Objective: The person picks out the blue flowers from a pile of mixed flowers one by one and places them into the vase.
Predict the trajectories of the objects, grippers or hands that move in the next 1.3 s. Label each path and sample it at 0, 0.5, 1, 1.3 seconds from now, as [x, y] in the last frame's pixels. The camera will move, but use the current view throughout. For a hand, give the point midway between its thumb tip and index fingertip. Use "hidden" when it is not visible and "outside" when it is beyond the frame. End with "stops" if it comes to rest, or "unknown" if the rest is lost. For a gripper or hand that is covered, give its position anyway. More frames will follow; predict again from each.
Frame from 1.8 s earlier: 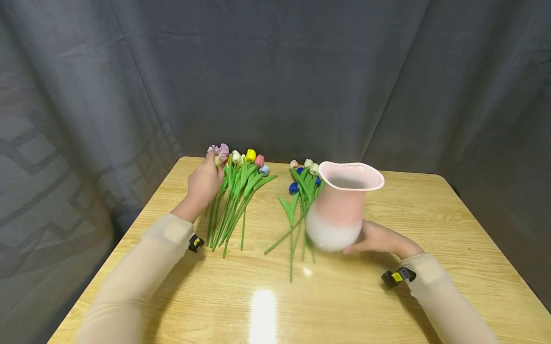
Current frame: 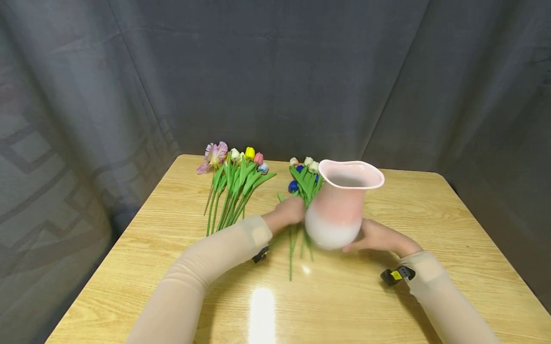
white tulip: [307, 195] [304, 196] [304, 188] [291, 167]
left hand: [305, 216] [307, 215] [299, 200] [287, 181]

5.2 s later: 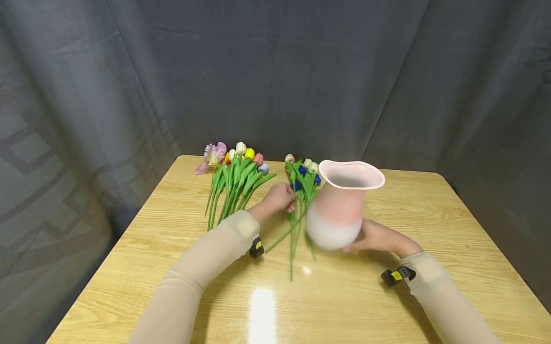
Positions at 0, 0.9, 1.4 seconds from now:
pale pink tulip: [296, 189] [229, 152] [219, 184]
left hand: [298, 199] [229, 160] [218, 186]

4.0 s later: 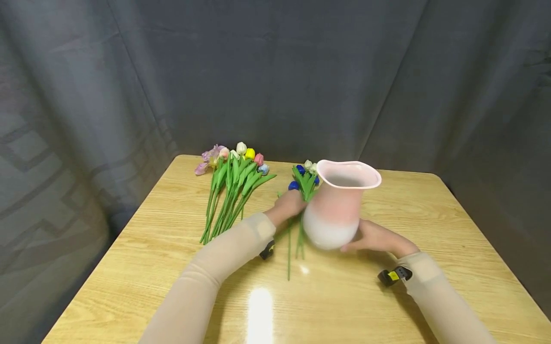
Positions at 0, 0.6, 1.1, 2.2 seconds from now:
white tulip: [306, 195] [301, 193] [298, 193] [241, 145]
left hand: [307, 207] [301, 203] [296, 200] [244, 155]

